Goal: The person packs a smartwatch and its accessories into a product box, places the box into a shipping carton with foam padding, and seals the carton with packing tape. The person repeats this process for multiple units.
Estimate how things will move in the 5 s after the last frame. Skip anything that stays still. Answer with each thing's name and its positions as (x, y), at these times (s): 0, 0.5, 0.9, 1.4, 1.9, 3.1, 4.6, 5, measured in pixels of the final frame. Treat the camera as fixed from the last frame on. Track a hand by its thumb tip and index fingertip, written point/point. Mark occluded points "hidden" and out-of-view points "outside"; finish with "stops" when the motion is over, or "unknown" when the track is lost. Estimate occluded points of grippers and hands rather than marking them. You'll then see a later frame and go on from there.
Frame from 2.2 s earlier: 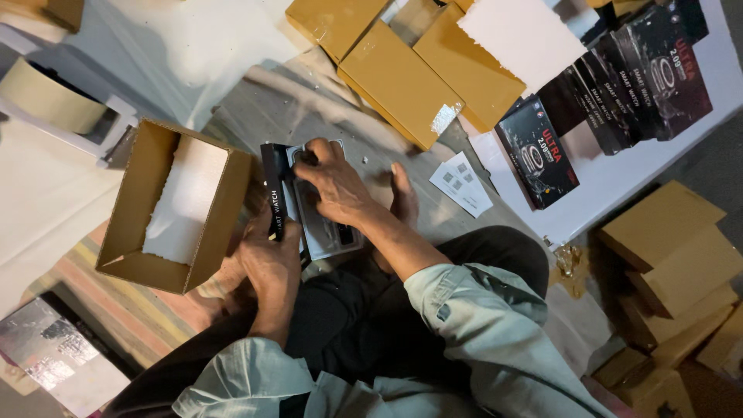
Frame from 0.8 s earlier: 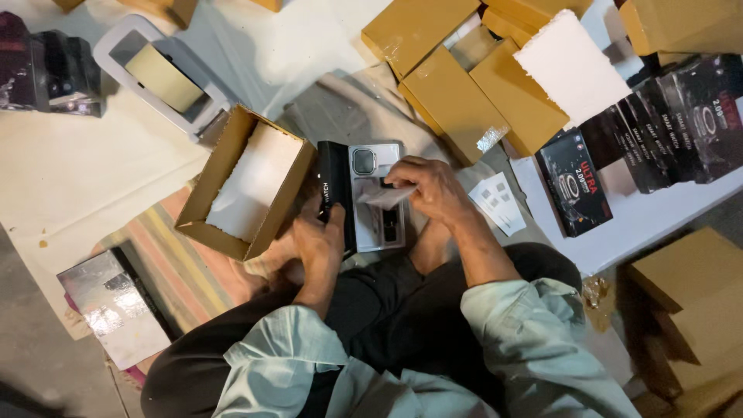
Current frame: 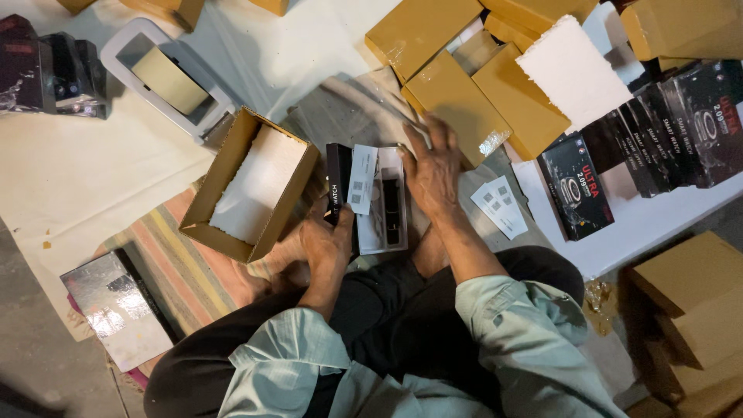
black smartwatch product box: (368, 200) (364, 202) (367, 202) (373, 198) (380, 193) (368, 208) (418, 168) (512, 163)
brown cardboard shipping carton: (250, 186) (250, 186) (250, 186) (250, 186) (250, 186) (250, 186) (244, 188) (348, 193)
white instruction leaflet: (362, 179) (355, 180) (384, 189) hidden hidden hidden hidden hidden
white foam padding sheet: (259, 183) (259, 183) (259, 183) (259, 183) (259, 183) (259, 183) (254, 174) (348, 190)
left hand: (346, 208)/(336, 199) (345, 208)/(335, 199) (348, 208)/(335, 197) (377, 220)/(345, 187) (397, 236)/(376, 193) (349, 195)/(337, 187) (308, 220)/(256, 199) (356, 244)/(358, 243)
right hand: (403, 152)/(408, 126) (369, 155)/(367, 133) (400, 164)/(395, 140) (388, 173)/(384, 135) (417, 181)/(427, 155) (387, 175)/(405, 140) (465, 141)/(468, 123) (585, 160)/(583, 143)

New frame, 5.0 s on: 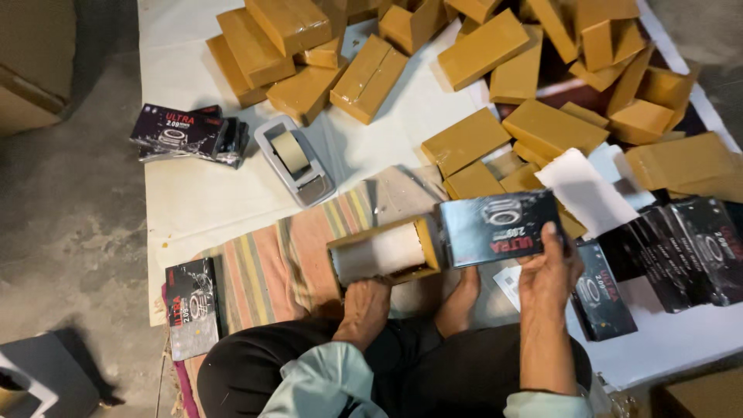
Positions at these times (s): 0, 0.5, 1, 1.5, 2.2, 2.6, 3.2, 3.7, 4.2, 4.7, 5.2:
black smartwatch product box: (502, 228) (430, 254) (355, 248) (341, 243) (328, 243) (334, 240) (330, 239) (339, 232) hidden hidden hidden
brown cardboard shipping carton: (383, 252) (375, 257) (346, 243) (343, 240) (334, 241) (338, 239) (333, 241) (340, 239) (337, 240) (337, 243) (331, 245)
white foam padding sheet: (383, 252) (359, 254) (315, 245) hidden hidden hidden hidden hidden hidden hidden hidden
left hand: (382, 287)/(384, 288) (369, 293)/(368, 282) (333, 287)/(334, 281) (341, 282)/(331, 283) (341, 253)/(351, 233) (341, 251)/(349, 237) (348, 260)/(333, 251) (329, 253)/(298, 228) (354, 272)/(323, 238) (331, 238)/(309, 215) (288, 213)/(304, 208)
right hand: (551, 226)/(552, 218) (467, 263)/(482, 245) (377, 250)/(394, 241) (364, 252)/(380, 233) (356, 245)/(356, 242) (383, 223)/(386, 224) (348, 246)/(354, 237) (374, 228)/(384, 212) (364, 230)/(378, 202) (346, 239)/(363, 202) (341, 239)/(359, 205)

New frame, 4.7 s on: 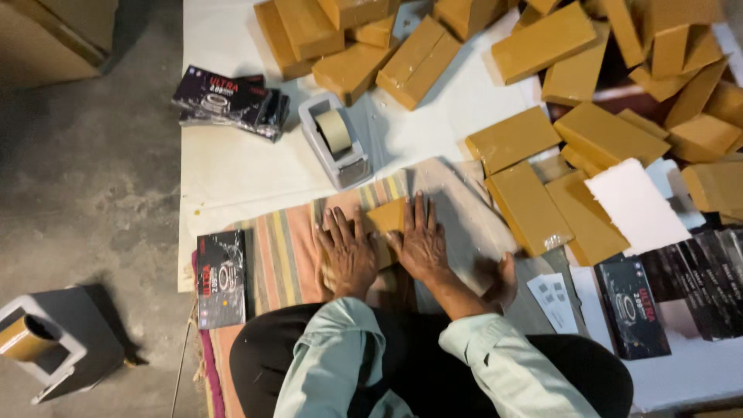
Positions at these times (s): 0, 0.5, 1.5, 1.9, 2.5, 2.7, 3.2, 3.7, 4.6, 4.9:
brown cardboard shipping carton: (375, 236) (364, 234) (352, 229) (356, 234) (355, 239) (356, 239) (356, 242) (357, 240) (361, 250) (358, 247)
strip of clear tape: hidden hidden (341, 160) (338, 160) (349, 189) (349, 188) (352, 196) (350, 198) (360, 193) (360, 200)
left hand: (376, 230)/(357, 204) (334, 200)/(349, 196) (294, 194)/(334, 179) (296, 198)/(336, 184) (295, 199)/(337, 182) (293, 198)/(335, 183) (298, 195)/(337, 180) (312, 187)/(338, 177) (349, 177)/(351, 183) (342, 179)/(355, 192)
right hand: (389, 232)/(411, 196) (383, 232)/(405, 199) (341, 154)/(343, 161) (335, 149)/(342, 155) (347, 177)/(365, 163) (348, 177)/(365, 162) (348, 186)/(365, 174) (348, 186)/(361, 175) (358, 193)/(369, 181) (366, 196)/(375, 177)

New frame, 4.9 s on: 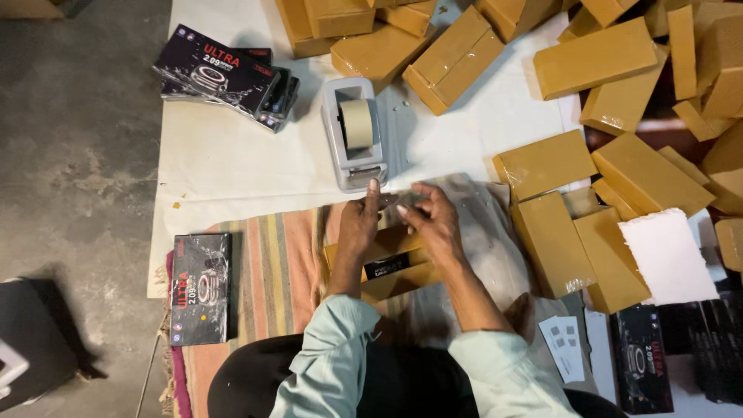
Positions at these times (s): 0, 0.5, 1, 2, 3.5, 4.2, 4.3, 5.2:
strip of clear tape: (391, 209) (406, 266) (408, 272) (393, 263) (388, 261) (393, 260) stops
left hand: (375, 184)/(384, 197) (410, 274)/(403, 259) (411, 281)/(405, 266) (387, 268)/(390, 251) (376, 264)/(322, 268) (359, 256)/(326, 266) (361, 257)/(329, 267) (358, 254)/(323, 257)
right hand: (401, 207)/(411, 185) (413, 274)/(425, 242) (413, 274)/(434, 237) (402, 271)/(442, 238) (429, 241)/(463, 182) (441, 284)/(437, 273) (425, 292)/(407, 269) (434, 297)/(457, 257)

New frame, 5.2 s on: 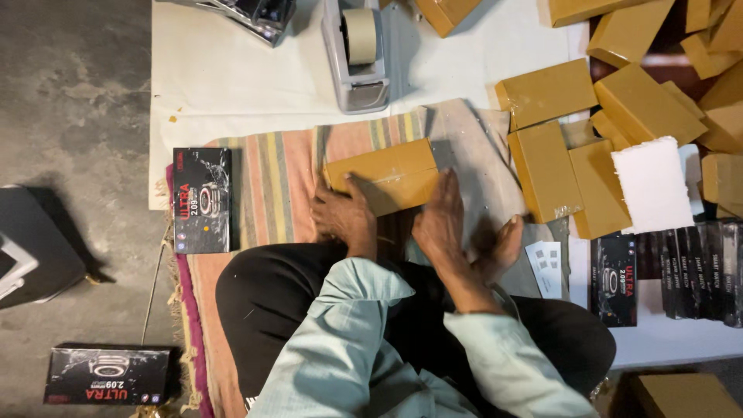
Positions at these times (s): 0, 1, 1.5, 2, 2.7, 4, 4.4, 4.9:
brown cardboard shipping carton: (383, 180) (376, 177) (377, 199) (385, 204) (385, 204) (385, 204) (385, 204) (378, 201)
strip of clear tape: hidden hidden hidden hidden (363, 74) (374, 119) (374, 121) (372, 137)
left hand: (350, 171)/(315, 176) (394, 196)/(353, 193) (388, 161)/(376, 164) (334, 114)/(365, 118) (313, 100)/(353, 102) (368, 104)/(368, 115) (366, 111)/(361, 116) (365, 139)/(359, 130)
right hand: (423, 214)/(446, 174) (405, 204)/(416, 167) (400, 226)/(418, 188) (401, 84)/(407, 81) (365, 62)/(376, 71) (375, 125)/(389, 117) (379, 132)/(392, 112) (382, 139)/(379, 105)

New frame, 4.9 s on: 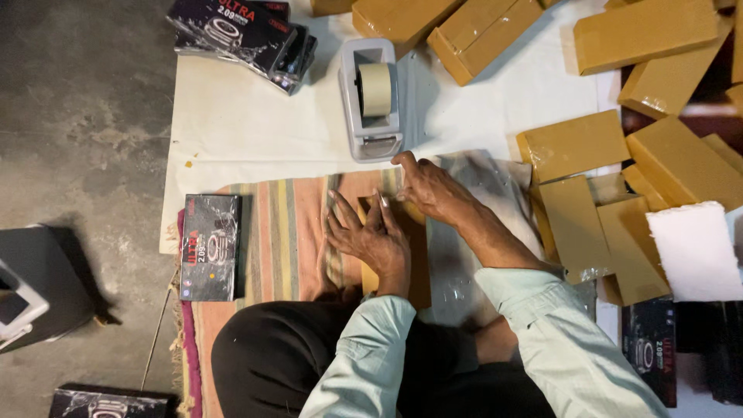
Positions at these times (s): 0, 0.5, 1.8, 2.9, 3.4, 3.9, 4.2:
brown cardboard shipping carton: (395, 251) (399, 247) (398, 242) (402, 242) (397, 243) (394, 242) (397, 210)
left hand: (383, 199)/(378, 188) (387, 201)/(377, 187) (368, 196)/(359, 197) (393, 205)/(391, 189) (421, 202)/(408, 197) (397, 192)/(383, 189) (358, 217)/(346, 224)
right hand: (401, 194)/(399, 159) (405, 191)/(397, 165) (408, 227)/(399, 197) (424, 186)/(428, 187) (420, 313)/(414, 302) (419, 303)/(433, 283) (438, 201)/(449, 175)

